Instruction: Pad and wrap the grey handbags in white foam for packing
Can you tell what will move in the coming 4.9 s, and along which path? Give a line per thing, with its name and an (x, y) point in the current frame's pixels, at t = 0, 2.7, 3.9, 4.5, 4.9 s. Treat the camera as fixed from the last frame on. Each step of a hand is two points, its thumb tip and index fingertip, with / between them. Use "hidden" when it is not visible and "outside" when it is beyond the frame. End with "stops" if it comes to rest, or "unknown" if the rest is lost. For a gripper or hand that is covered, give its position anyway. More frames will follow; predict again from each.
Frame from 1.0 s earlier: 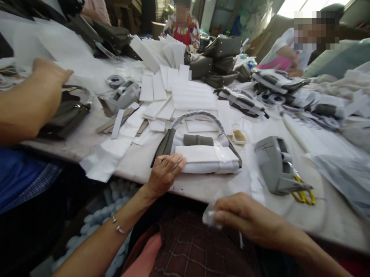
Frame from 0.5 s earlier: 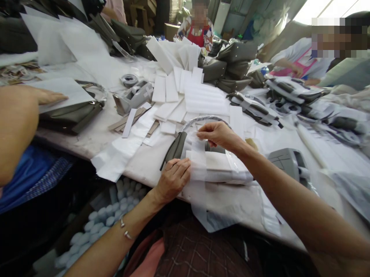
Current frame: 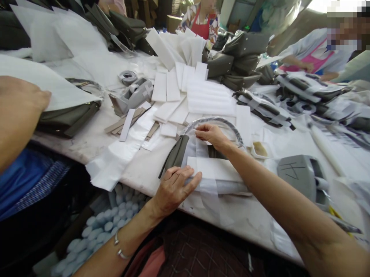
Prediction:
grey handbag wrapped in foam: (207, 168) (220, 139) (212, 163) stops
translucent wrapping strip: (205, 173) (177, 178) (193, 174) (194, 153) (197, 143)
left hand: (189, 181)/(201, 175) (172, 169)/(166, 154) (194, 179)/(204, 171) stops

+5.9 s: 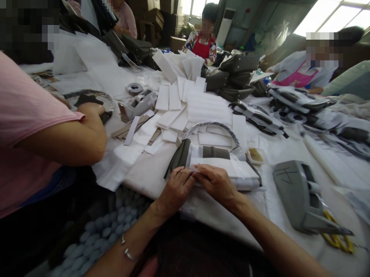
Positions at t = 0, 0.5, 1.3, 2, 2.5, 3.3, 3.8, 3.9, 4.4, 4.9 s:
grey handbag wrapped in foam: (214, 165) (220, 166) (220, 168) (216, 168) (217, 169) stops
translucent wrapping strip: (195, 163) (197, 170) (196, 179) (194, 182) (196, 187) (196, 166) (197, 160) (198, 160) (198, 163) (199, 163)
left hand: (192, 181)/(199, 176) (193, 182)/(202, 172) (195, 183)/(199, 179) (195, 183)/(199, 184) (195, 183)/(200, 184) (193, 174)/(192, 181) (201, 181)/(201, 178) (205, 187)/(204, 177) (202, 185)/(204, 174) (203, 185)/(203, 173)
right hand: (196, 173)/(191, 172) (200, 184)/(193, 182) (198, 187)/(194, 187) (191, 216)/(184, 210) (197, 225)/(193, 226) (196, 167)/(199, 171) (196, 168)/(198, 170) (195, 168)/(198, 170) (239, 187)/(248, 188) (266, 206)/(272, 206)

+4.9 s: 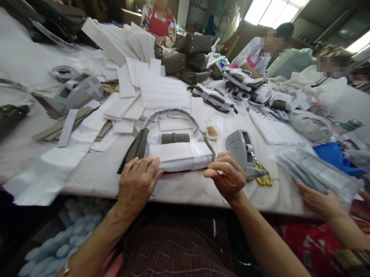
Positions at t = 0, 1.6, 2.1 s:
right hand: (204, 173)/(209, 171) (262, 179)/(262, 184) (230, 176)/(233, 181)

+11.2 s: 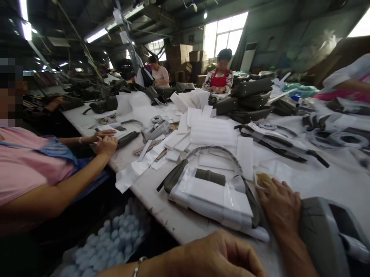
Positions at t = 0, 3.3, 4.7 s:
brown cardboard strip: hidden (200, 139) (163, 151)
right hand: (262, 188)/(264, 182) (188, 147)/(190, 149) (200, 147)/(199, 150)

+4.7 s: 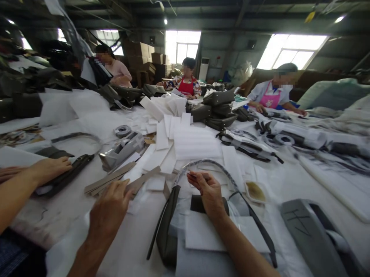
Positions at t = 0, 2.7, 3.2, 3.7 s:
grey handbag with loose foam pad: (208, 227) (217, 224) (213, 224) (210, 222)
brown cardboard strip: (140, 182) (188, 195) (175, 192) (175, 192)
grey tape roll: (123, 131) (202, 145) (189, 171) (188, 146)
left hand: (132, 187)/(131, 180) (197, 140)/(191, 139) (192, 169)/(189, 170) (188, 147)/(187, 146)
right hand: (198, 174)/(195, 175) (178, 196)/(176, 195) (174, 203)/(173, 204) (175, 199)/(173, 200)

